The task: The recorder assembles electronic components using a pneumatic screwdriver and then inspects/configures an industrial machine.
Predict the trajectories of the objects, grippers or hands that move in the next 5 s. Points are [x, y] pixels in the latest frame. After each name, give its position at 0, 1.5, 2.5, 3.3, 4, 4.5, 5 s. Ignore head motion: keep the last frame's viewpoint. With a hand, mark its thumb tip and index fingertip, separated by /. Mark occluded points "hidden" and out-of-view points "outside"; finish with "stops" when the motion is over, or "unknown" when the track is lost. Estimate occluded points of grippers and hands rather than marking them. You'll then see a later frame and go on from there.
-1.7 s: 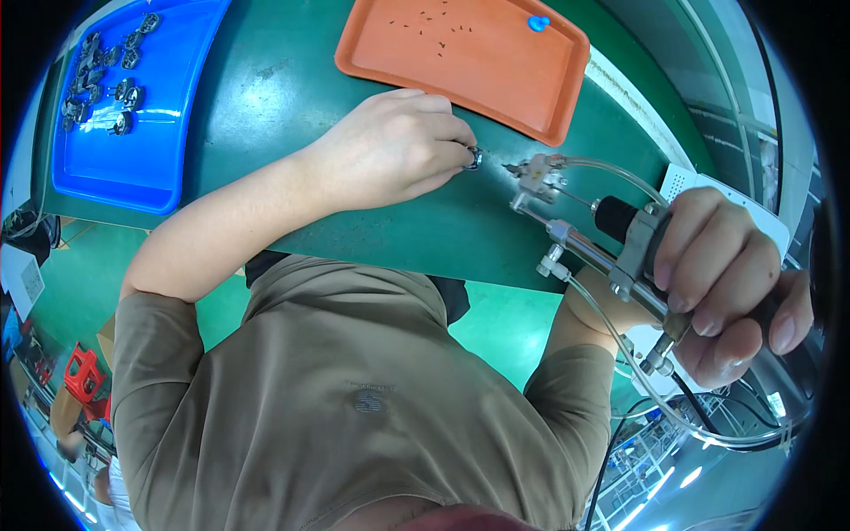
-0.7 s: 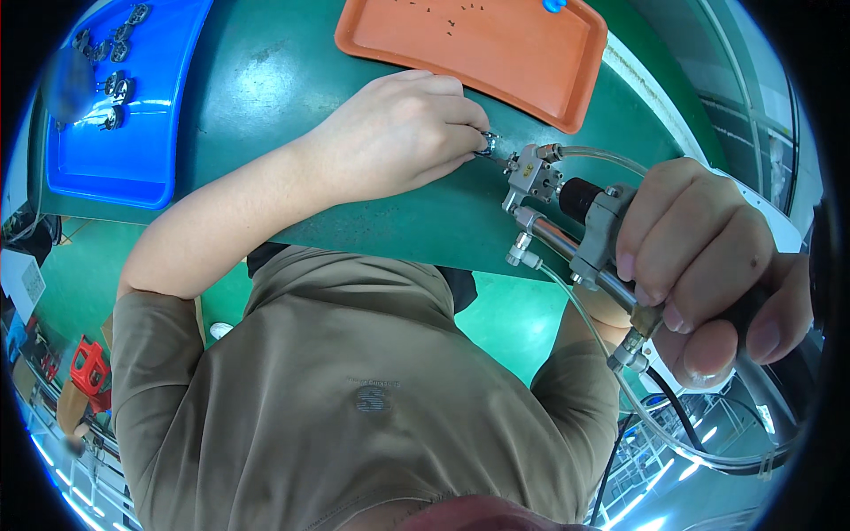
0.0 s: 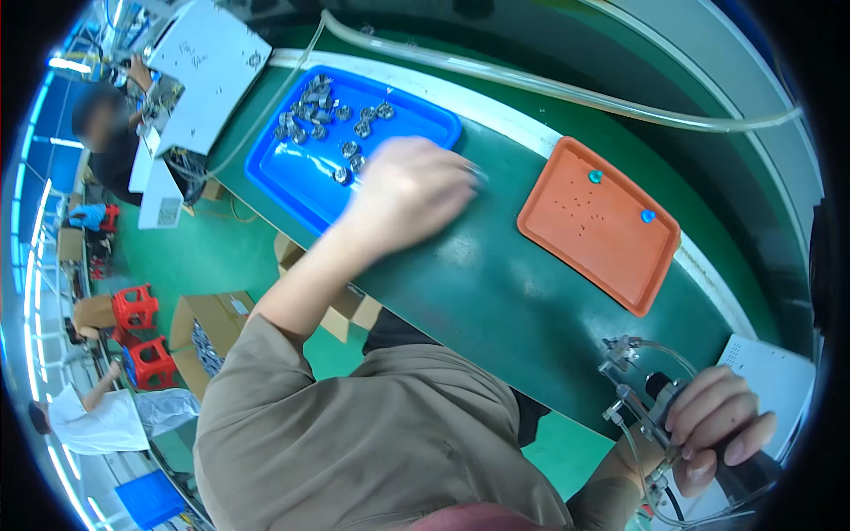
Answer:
pneumatic screwdriver: [684, 412] [679, 365] [665, 349] [694, 377] [663, 364] [653, 356] [666, 403]
left hand: [457, 194]/[462, 186] [568, 325]/[574, 315] [567, 321]/[574, 315] [570, 323]/[578, 316] [570, 323]/[580, 315] [569, 320]/[580, 311] [562, 323]/[566, 319]
right hand: [686, 472]/[729, 450] [701, 415]/[732, 399] [677, 410]/[713, 389] [725, 442]/[752, 420] [692, 429]/[722, 400] [674, 427]/[706, 399] [647, 431]/[697, 419]

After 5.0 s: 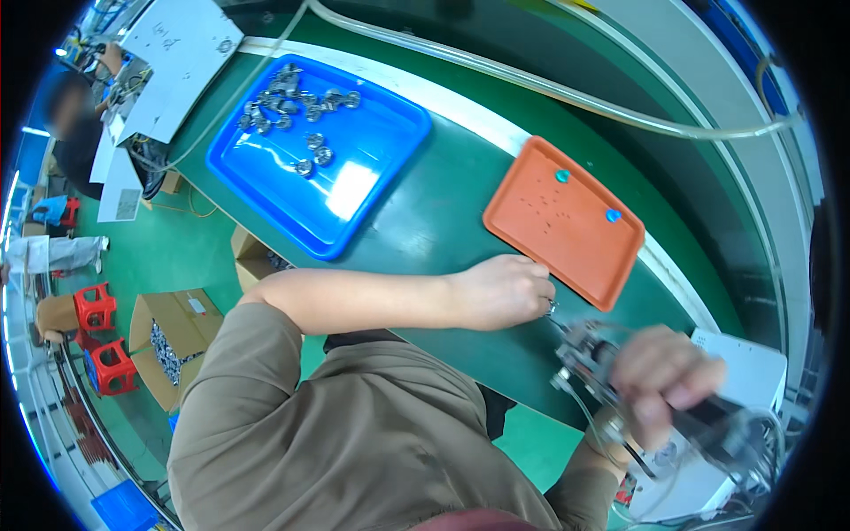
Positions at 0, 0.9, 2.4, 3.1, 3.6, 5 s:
pneumatic screwdriver: [644, 384] [671, 354] [651, 339] [632, 333] [671, 361] [662, 366]
small round metal component: [549, 307] [415, 31] hidden hidden hidden hidden
left hand: [530, 313]/[534, 309] [411, 47]/[412, 40] [533, 308]/[542, 301] [532, 307]/[542, 300] [534, 309]/[543, 302] [540, 322]/[541, 312]
right hand: [628, 411]/[677, 397] [690, 425]/[722, 397] [680, 386]/[710, 368] [658, 379]/[685, 369] [719, 421]/[742, 396] [705, 403]/[720, 391]

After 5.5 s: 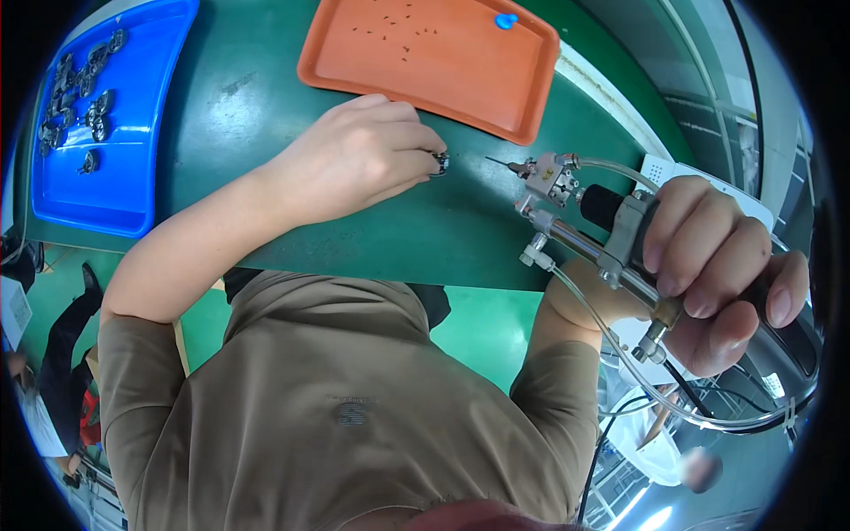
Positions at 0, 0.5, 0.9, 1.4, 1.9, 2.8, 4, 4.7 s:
pneumatic screwdriver: [657, 238] [631, 260] [672, 254] [660, 285] [661, 239] [680, 238] [712, 275] [708, 333]
small round metal component: [440, 162] [441, 165] [442, 168] [443, 173] [438, 160] [442, 167] [423, 170] [425, 153]
left hand: [410, 178]/[426, 166] [470, 197]/[480, 174] [454, 161]/[461, 152] [441, 171]/[461, 150] [410, 185]/[426, 170] [415, 180]/[424, 170] [401, 183]/[410, 174] [409, 165]/[412, 154]
right hand: [736, 346]/[774, 322] [727, 407]/[756, 361] [783, 380]/[785, 350] [689, 363]/[732, 337] [722, 328]/[782, 308] [783, 315]/[786, 306] unknown

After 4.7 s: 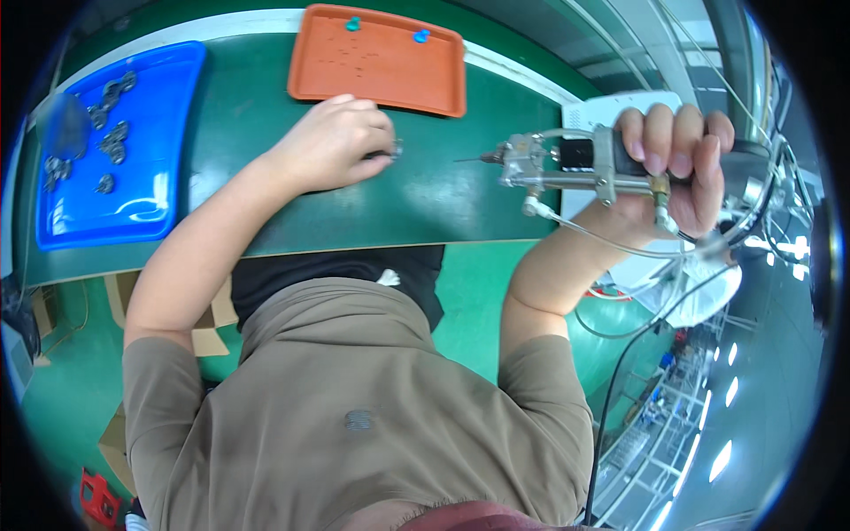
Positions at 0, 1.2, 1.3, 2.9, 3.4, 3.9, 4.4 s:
pneumatic screwdriver: [631, 157] [636, 151] [634, 149] [636, 156] [625, 177] [618, 160] [615, 154]
small round metal component: hidden [147, 18] [151, 18] [269, 57] stops
small round metal component: hidden hidden hidden hidden hidden [243, 82] [262, 94]
left hand: [383, 162]/[384, 153] [146, 26]/[154, 9] [145, 26]/[156, 9] unknown
right hand: [715, 161]/[733, 127] [727, 147]/[737, 104] [725, 149]/[737, 104] [741, 169]/[761, 110] [725, 190]/[741, 148] [708, 160]/[730, 126] [702, 154]/[743, 101]

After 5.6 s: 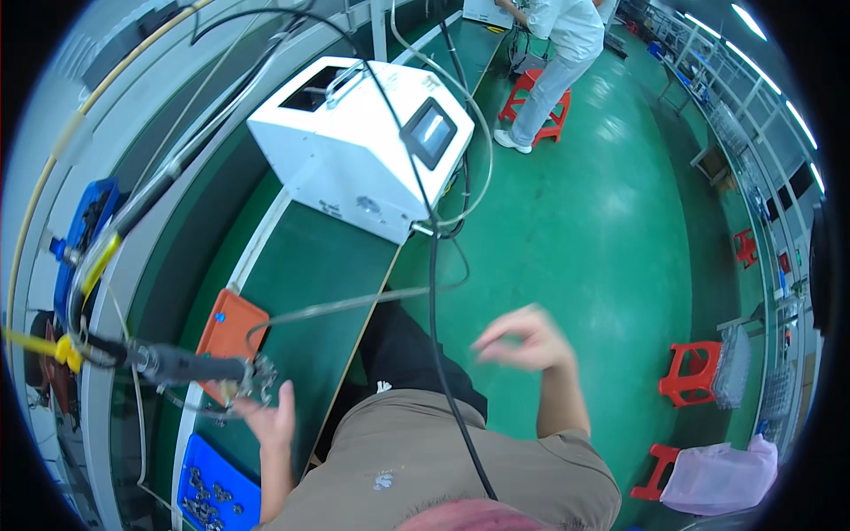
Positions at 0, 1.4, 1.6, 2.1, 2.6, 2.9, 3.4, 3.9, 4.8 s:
white hinged machine cover with display: [418, 139] [500, 148] [519, 192] [498, 214] [497, 215] [497, 214] [497, 216] [497, 218] [508, 220]
left hand: [283, 387]/[225, 370] [478, 229]/[483, 194] [464, 250]/[484, 240] [370, 134]/[393, 108] [374, 132]/[400, 111] [374, 135]/[407, 114] [375, 141]/[394, 121] [366, 146]/[381, 124] [378, 135]/[389, 123]
right hand: [488, 350]/[482, 346] [564, 100]/[535, 87] [583, 172]/[552, 153] [550, 192]/[517, 176] [550, 192]/[515, 178] [548, 192]/[517, 178] [548, 194]/[518, 180] [552, 197]/[522, 182] [555, 198]/[533, 184]

